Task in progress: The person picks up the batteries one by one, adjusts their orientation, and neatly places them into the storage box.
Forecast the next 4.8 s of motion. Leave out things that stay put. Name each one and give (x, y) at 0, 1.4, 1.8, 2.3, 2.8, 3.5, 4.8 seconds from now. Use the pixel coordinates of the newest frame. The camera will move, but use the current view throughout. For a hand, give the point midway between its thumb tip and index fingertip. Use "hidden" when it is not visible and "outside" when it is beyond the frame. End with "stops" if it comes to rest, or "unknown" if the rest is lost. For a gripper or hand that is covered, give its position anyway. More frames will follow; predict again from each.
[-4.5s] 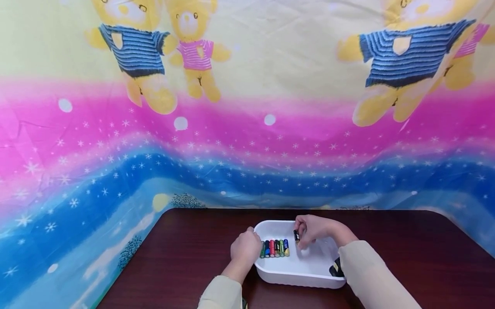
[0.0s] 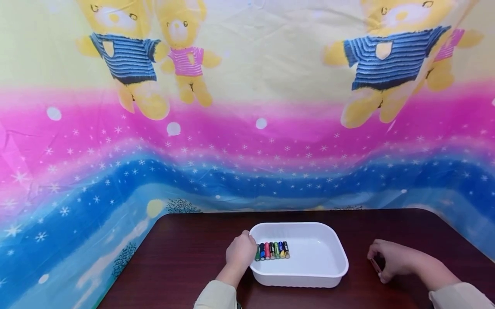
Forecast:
dark red battery: (377, 268) (340, 224) (331, 221) (319, 215) (311, 214) (301, 221) hidden
right hand: (380, 271) (343, 229) (333, 225) (320, 220) (312, 218) (304, 225) unknown

